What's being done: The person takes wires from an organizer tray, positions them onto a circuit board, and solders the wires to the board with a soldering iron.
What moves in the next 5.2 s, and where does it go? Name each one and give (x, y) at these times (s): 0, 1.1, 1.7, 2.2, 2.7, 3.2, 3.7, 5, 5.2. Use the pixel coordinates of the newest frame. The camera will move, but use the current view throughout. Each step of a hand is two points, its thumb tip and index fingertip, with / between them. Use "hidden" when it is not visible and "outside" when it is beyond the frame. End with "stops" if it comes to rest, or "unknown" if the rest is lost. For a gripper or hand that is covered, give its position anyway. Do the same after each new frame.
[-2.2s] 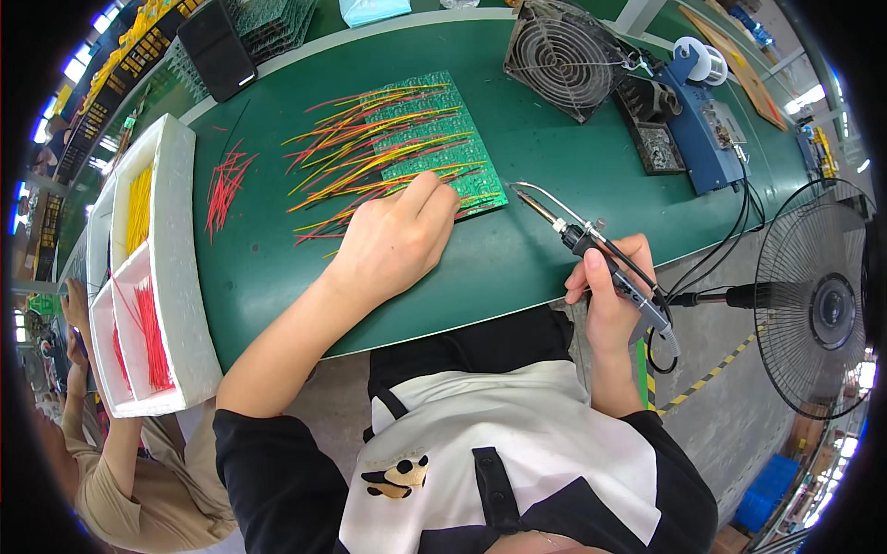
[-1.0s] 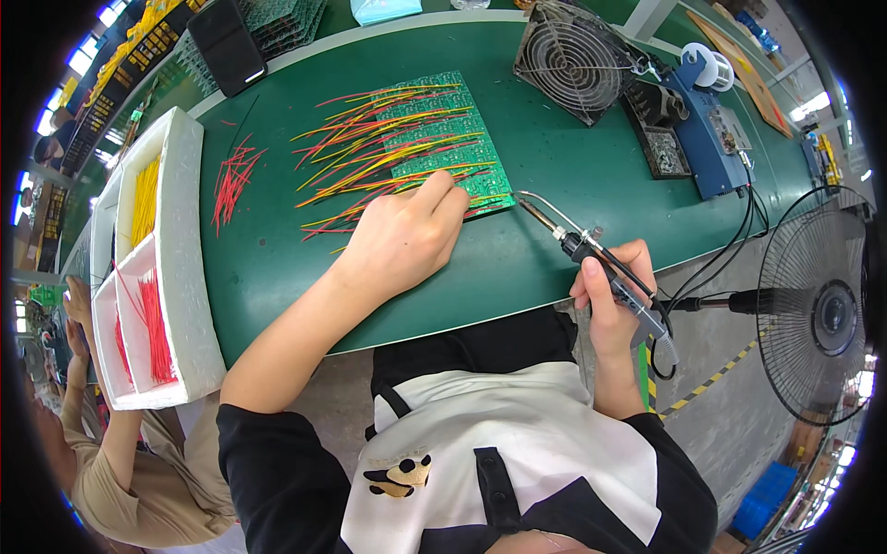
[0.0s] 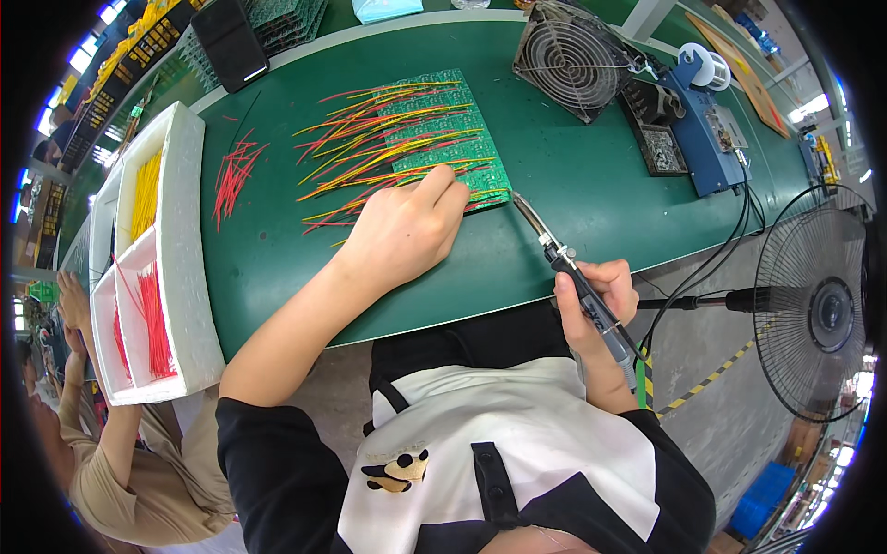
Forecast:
soldering iron with solder feed tube: (577, 281) (579, 276) (586, 270) (581, 272) (585, 267) (587, 272) (665, 209) (658, 181) (659, 180)
right hand: (559, 274)/(580, 272) (563, 271)/(585, 270) (575, 270)/(597, 271) (572, 270)/(592, 271) (576, 267)/(593, 266) (581, 273)/(597, 272) (671, 206)/(672, 212) (668, 180)/(663, 197) (669, 182)/(663, 196)

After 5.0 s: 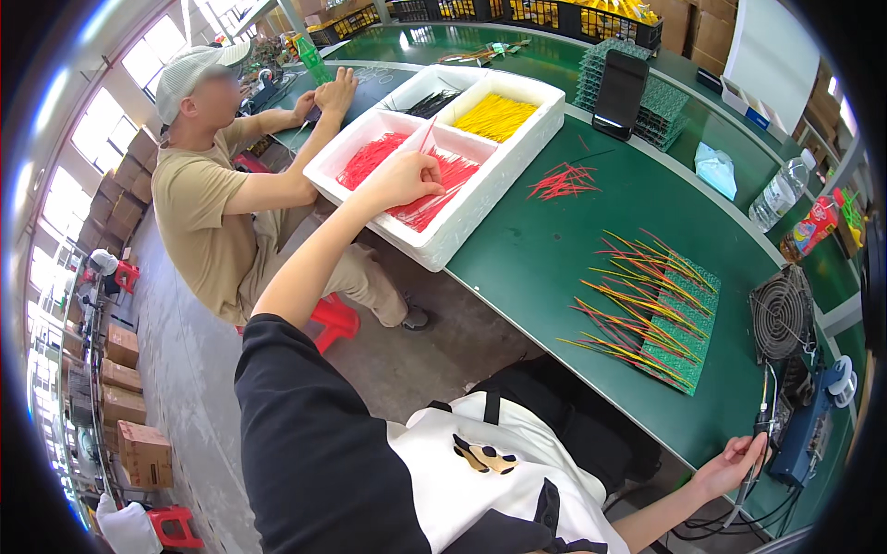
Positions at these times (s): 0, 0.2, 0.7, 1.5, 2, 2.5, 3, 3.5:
green circuit board with red and yellow wires: (679, 319) (679, 319) (679, 319) (679, 319) (679, 319) (679, 319) (670, 348) (676, 352)
small bunch of red wires: (432, 187) (430, 177) (428, 137) (342, 90) (558, 191) (640, 160) (703, 254) (698, 261)
left hand: (439, 194)/(433, 187) (436, 185)/(431, 181) (424, 151)/(424, 150) (345, 93)/(353, 83) (562, 198)/(569, 206) (632, 185)/(635, 191) (689, 256)/(689, 258) (682, 270)/(680, 272)

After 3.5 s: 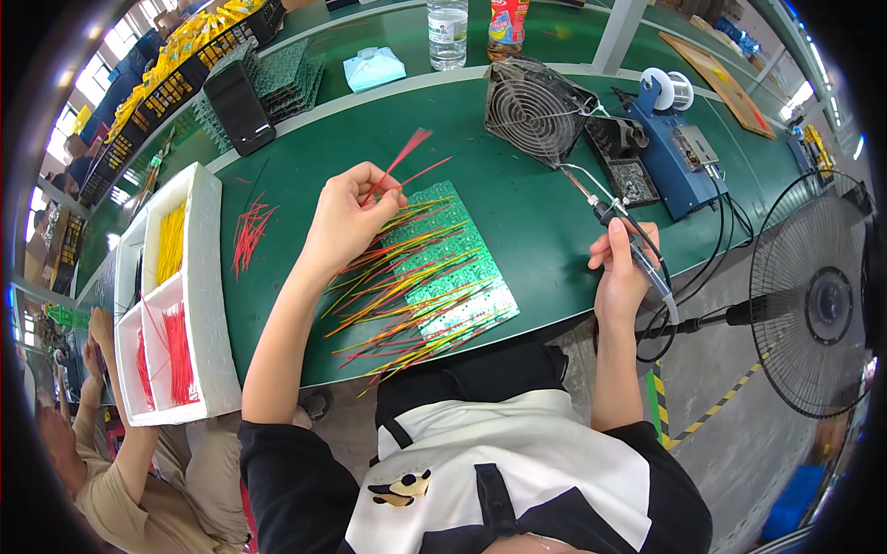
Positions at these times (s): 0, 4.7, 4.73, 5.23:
soldering iron with solder feed tube: (621, 229) (543, 239) (543, 238) (561, 234)
small bunch of red wires: (396, 166) (425, 199) stops
left hand: (390, 190)/(392, 192) (408, 213)/(413, 201) stops
right hand: (618, 221)/(619, 228) (530, 228)/(542, 235) (532, 228)/(544, 234) (553, 226)/(561, 232)

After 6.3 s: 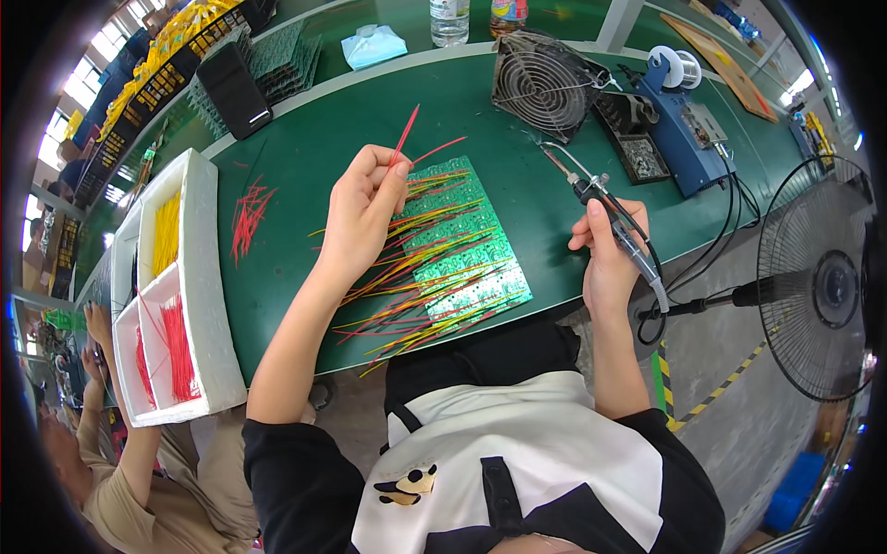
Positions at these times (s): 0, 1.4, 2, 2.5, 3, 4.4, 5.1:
soldering iron with solder feed tube: (610, 213) (596, 223) (587, 228) (574, 237) (569, 241) (609, 234) (615, 240)
small bunch of red wires: (399, 150) (411, 208) (419, 210) (422, 210) (425, 210) (423, 180) (456, 238)
left hand: (403, 166)/(403, 171) (422, 207)/(419, 199) (428, 212)/(424, 205) (430, 209)/(426, 207) (431, 211)/(428, 208) (414, 187)/(414, 183) (445, 243)/(444, 239)
right hand: (597, 200)/(603, 207) (589, 217)/(597, 222) (578, 227)/(590, 227) (567, 235)/(580, 237) (558, 238)/(573, 241) (605, 230)/(613, 236) (609, 235)/(618, 239)

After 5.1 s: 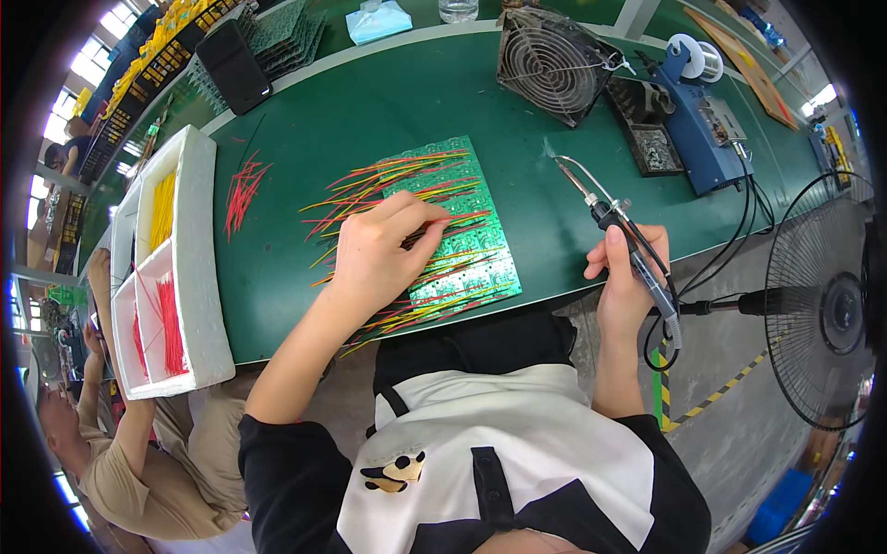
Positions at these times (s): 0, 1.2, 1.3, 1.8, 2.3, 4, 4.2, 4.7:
soldering iron with solder feed tube: (619, 233) (616, 236) (612, 239) (584, 253) (572, 262) (579, 262) (620, 240) (626, 211)
left hand: (438, 224)/(438, 219) (434, 222)/(440, 214) (435, 225)/(437, 217) (437, 224)/(438, 216) (438, 224)/(437, 216) (440, 222)/(441, 214) (440, 224)/(440, 217) (476, 300)/(456, 281)
right hand: (614, 227)/(623, 232) (612, 233)/(620, 238) (610, 234)/(619, 241) (574, 254)/(590, 254) (563, 264)/(582, 263) (568, 267)/(587, 261) (612, 240)/(625, 241) (620, 205)/(628, 211)

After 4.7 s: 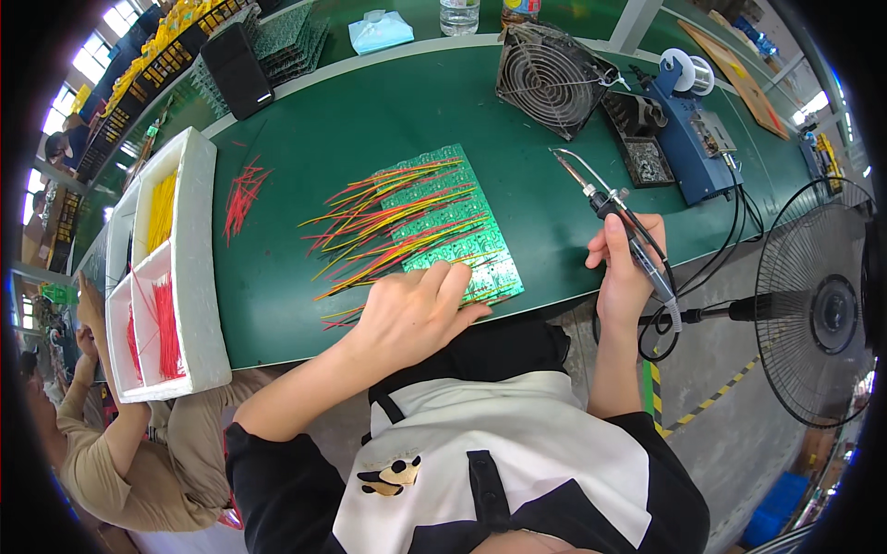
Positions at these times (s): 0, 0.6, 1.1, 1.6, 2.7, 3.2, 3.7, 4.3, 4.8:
soldering iron with solder feed tube: (619, 222) (624, 212) (611, 221) (607, 223) (569, 255) (567, 258) (621, 238) (611, 217) (620, 211)
green circuit board with red and yellow wires: (449, 229) (440, 187) stops
small bunch of red wires: (443, 228) (437, 216) (450, 207) (453, 205) (455, 205) (457, 205) hidden hidden hidden
left hand: (474, 307)/(455, 288) (427, 212)/(424, 206) (441, 206)/(443, 200) (436, 209)/(445, 198) (443, 215)/(445, 208) (442, 217)/(445, 210) (442, 218)/(448, 212) (442, 218)/(440, 211) (145, 299)/(148, 275)
right hand: (614, 215)/(622, 221) (617, 205)/(625, 213) (602, 218)/(613, 221) (598, 220)/(611, 226) (556, 254)/(574, 255) (552, 258)/(571, 259) (618, 230)/(625, 234) (613, 214)/(615, 218) (623, 209)/(621, 217)

